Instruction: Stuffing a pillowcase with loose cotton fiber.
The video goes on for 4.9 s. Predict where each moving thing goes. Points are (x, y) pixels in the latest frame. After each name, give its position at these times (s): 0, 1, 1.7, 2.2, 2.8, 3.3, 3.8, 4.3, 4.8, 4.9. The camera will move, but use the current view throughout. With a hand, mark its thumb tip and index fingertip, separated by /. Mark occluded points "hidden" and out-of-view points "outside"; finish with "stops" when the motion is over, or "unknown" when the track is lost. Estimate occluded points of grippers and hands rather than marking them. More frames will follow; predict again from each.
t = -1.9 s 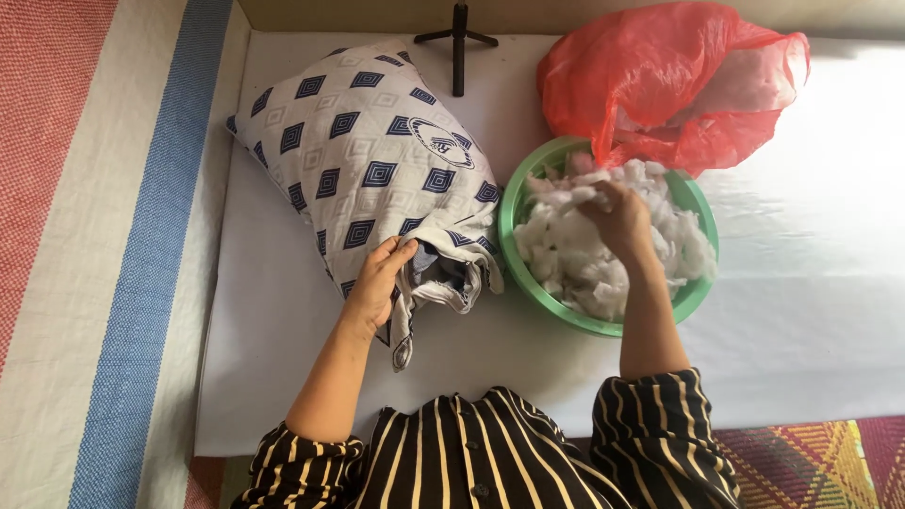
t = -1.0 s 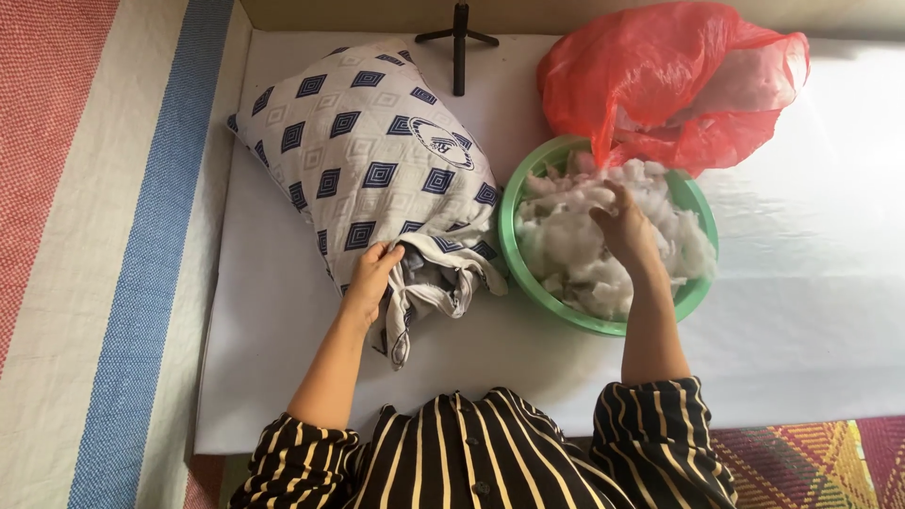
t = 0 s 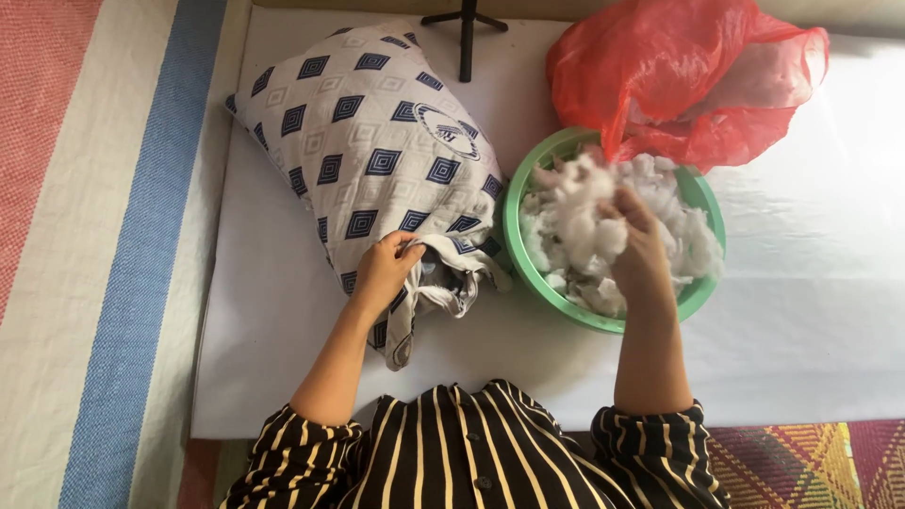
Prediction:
clump of white cotton fiber: hidden hidden hidden hidden (560, 221) (555, 219) (525, 241) hidden hidden hidden
left hand: (424, 248)/(417, 240) (457, 263)/(460, 258) (450, 263)/(452, 256) (437, 247)/(441, 241) (429, 244)/(433, 239) (430, 245)/(433, 240) (433, 241)/(435, 235) (456, 259)/(458, 249) (456, 267)/(458, 259) (454, 265)/(455, 258)
right hand: (604, 204)/(599, 192) (422, 256)/(416, 251) (430, 258)/(426, 252) (458, 281)/(444, 272) (547, 254)/(552, 203) (549, 234)/(555, 215) (528, 240)/(528, 218) (434, 262)/(426, 250) (483, 278)/(486, 268) (476, 283)/(475, 276)

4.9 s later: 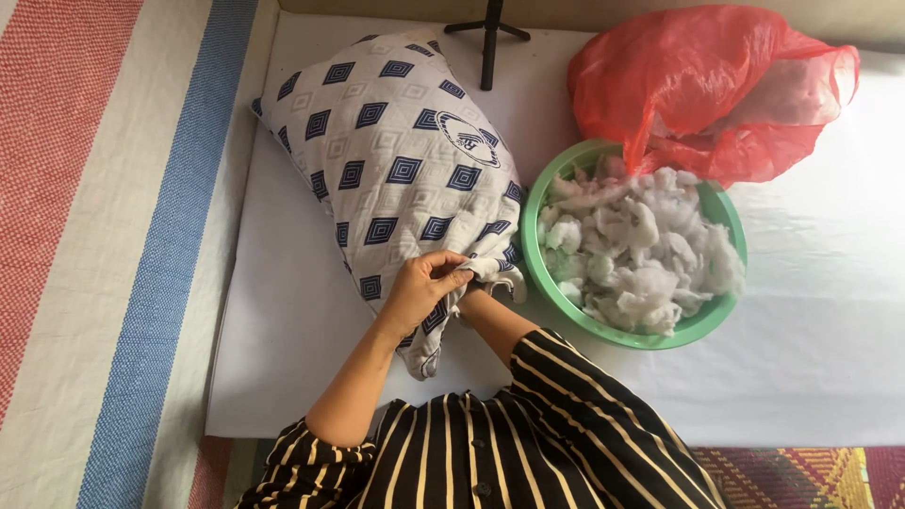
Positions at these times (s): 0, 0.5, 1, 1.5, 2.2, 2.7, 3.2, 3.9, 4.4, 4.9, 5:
clump of white cotton fiber: hidden hidden hidden (570, 228) (660, 195) (619, 246) (457, 273) (461, 262) hidden hidden hidden
left hand: (470, 274)/(471, 267) (443, 250)/(446, 245) (443, 248)/(445, 242) (443, 247)/(447, 242) (442, 249)/(444, 243) (439, 244)/(443, 241) (440, 244)/(442, 239) (420, 231)/(424, 226) (449, 246)/(452, 240) (469, 269)/(473, 263) (456, 260)/(460, 252)
right hand: (487, 290)/(486, 282) (485, 295)/(453, 283) (557, 237)/(557, 203) (571, 228)/(571, 226) (693, 193)/(672, 162) (657, 226)/(616, 203) (471, 273)/(468, 257) (464, 270)/(470, 234) (443, 275)/(441, 272) (430, 269)/(419, 258) (432, 269)/(421, 256)

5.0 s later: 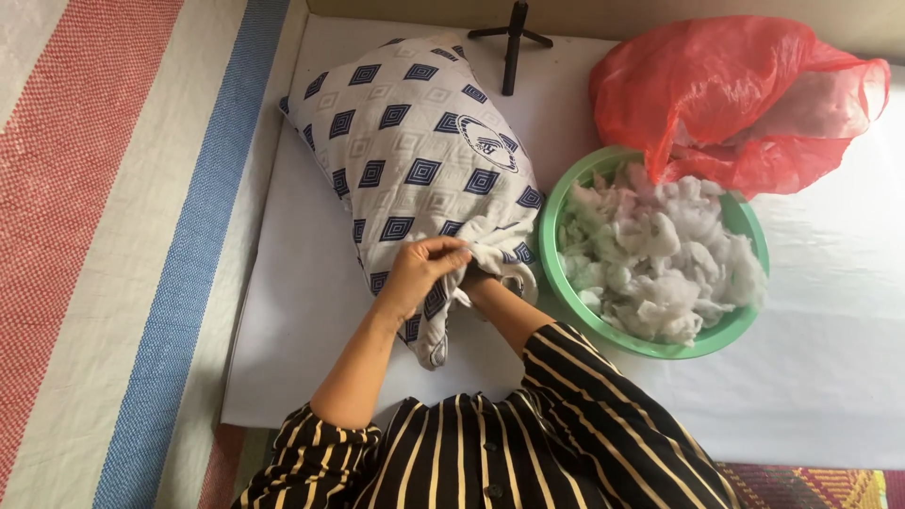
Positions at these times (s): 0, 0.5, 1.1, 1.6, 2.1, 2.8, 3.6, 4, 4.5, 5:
white pillowcase with navy diamonds: (414, 177) (408, 166) (415, 167) (407, 167) (392, 162) (382, 156) stops
clump of white cotton fiber: hidden hidden hidden hidden hidden hidden hidden hidden (536, 196) (539, 220)
left hand: (467, 258)/(472, 250) (427, 218)/(430, 213) (440, 224)/(443, 220) (461, 243)/(463, 237) (458, 265)/(465, 257) (428, 243)/(433, 236) stops
right hand: (442, 267)/(432, 253) (476, 278)/(457, 267) (463, 334)/(452, 326) (474, 275)/(468, 265) (424, 262)/(414, 255) (511, 267)/(492, 243) (523, 245)/(536, 212) (548, 252)/(547, 219) (542, 208)/(541, 176) (546, 223)/(531, 209)

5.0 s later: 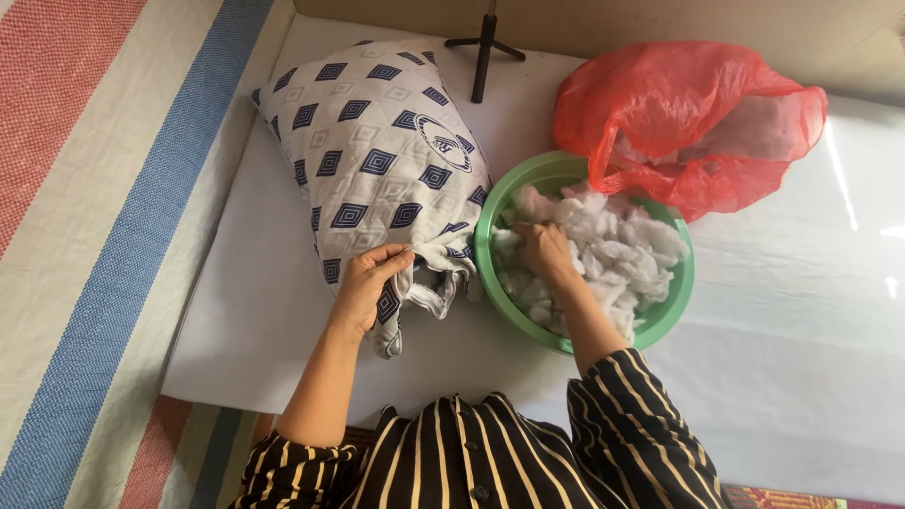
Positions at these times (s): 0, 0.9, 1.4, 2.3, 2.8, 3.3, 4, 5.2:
clump of white cotton fiber: (520, 238) (613, 186) (594, 200) (421, 283) hidden hidden hidden hidden
clump of white cotton fiber: hidden hidden hidden hidden hidden hidden (551, 208) (574, 223)
left hand: (409, 257)/(413, 252) (409, 257)/(413, 249) (408, 257)/(412, 249) (416, 256)/(420, 249) (433, 279)/(438, 271) (420, 273)/(424, 267) (405, 254)/(409, 248) (411, 258)/(415, 249)
right hand: (527, 241)/(513, 227) (621, 192)/(626, 169) (614, 194)/(615, 169) (435, 283)/(417, 266) (396, 281)/(387, 278) (403, 286)/(396, 277) (543, 226)/(544, 197) (587, 227)/(596, 196)

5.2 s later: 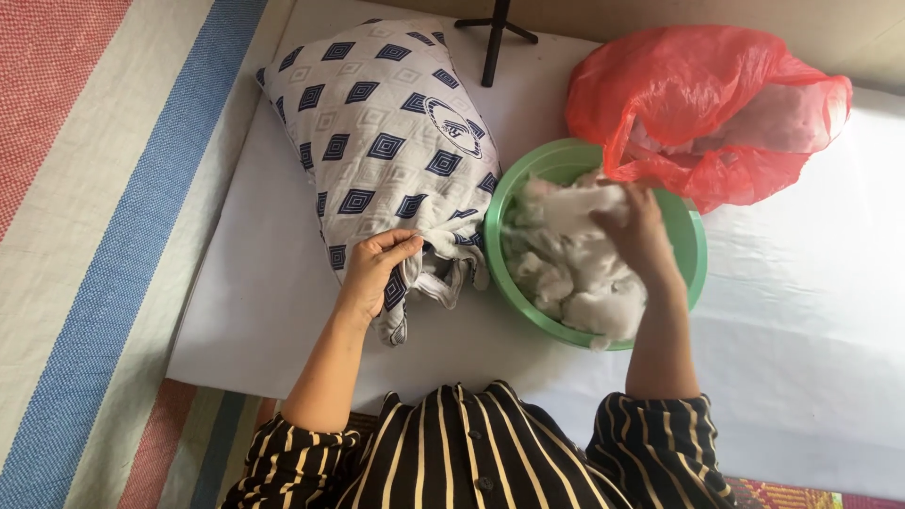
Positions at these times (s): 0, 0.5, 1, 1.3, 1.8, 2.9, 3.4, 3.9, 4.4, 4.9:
clump of white cotton fiber: (583, 212) (577, 219) (571, 221) (584, 211) (572, 224) (453, 254) hidden hidden hidden hidden
left hand: (417, 243)/(421, 235) (417, 243)/(421, 235) (417, 243)/(422, 237) (416, 244)/(420, 237) (418, 244)/(422, 237) (420, 238)/(422, 230) (454, 261)/(453, 252) (458, 270)/(457, 263) (426, 236)/(429, 231) (419, 229)/(421, 222)
right hand: (596, 216)/(607, 185) (584, 223)/(592, 199) (578, 251)/(590, 191) (603, 230)/(620, 191) (578, 257)/(572, 229) (479, 263)/(481, 234) (418, 276)/(412, 271) (417, 275)/(409, 270) (455, 282)/(427, 273) (491, 298)/(500, 230)

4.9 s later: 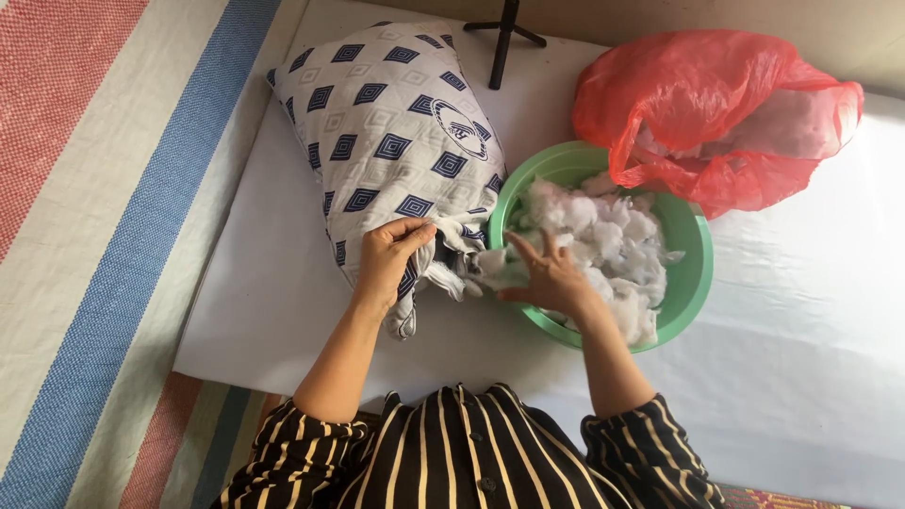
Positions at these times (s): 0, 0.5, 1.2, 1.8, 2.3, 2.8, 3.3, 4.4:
white pillowcase with navy diamonds: (390, 156) (393, 157) (394, 156) (401, 159) (416, 172) (417, 177) (407, 164) (410, 163)
left hand: (430, 230)/(432, 223) (429, 230)/(432, 223) (448, 246)/(448, 239) (467, 271)/(471, 268) (473, 285)/(481, 280) (476, 281)/(481, 276) (457, 263)/(462, 256) (444, 251)/(449, 245)
right hand: (500, 301)/(510, 233) (494, 277)/(484, 258) (441, 265)/(430, 249) (434, 239)/(429, 237) (445, 281)/(438, 277) (448, 258)/(439, 254) (470, 278)/(460, 271) (562, 229)/(565, 209)

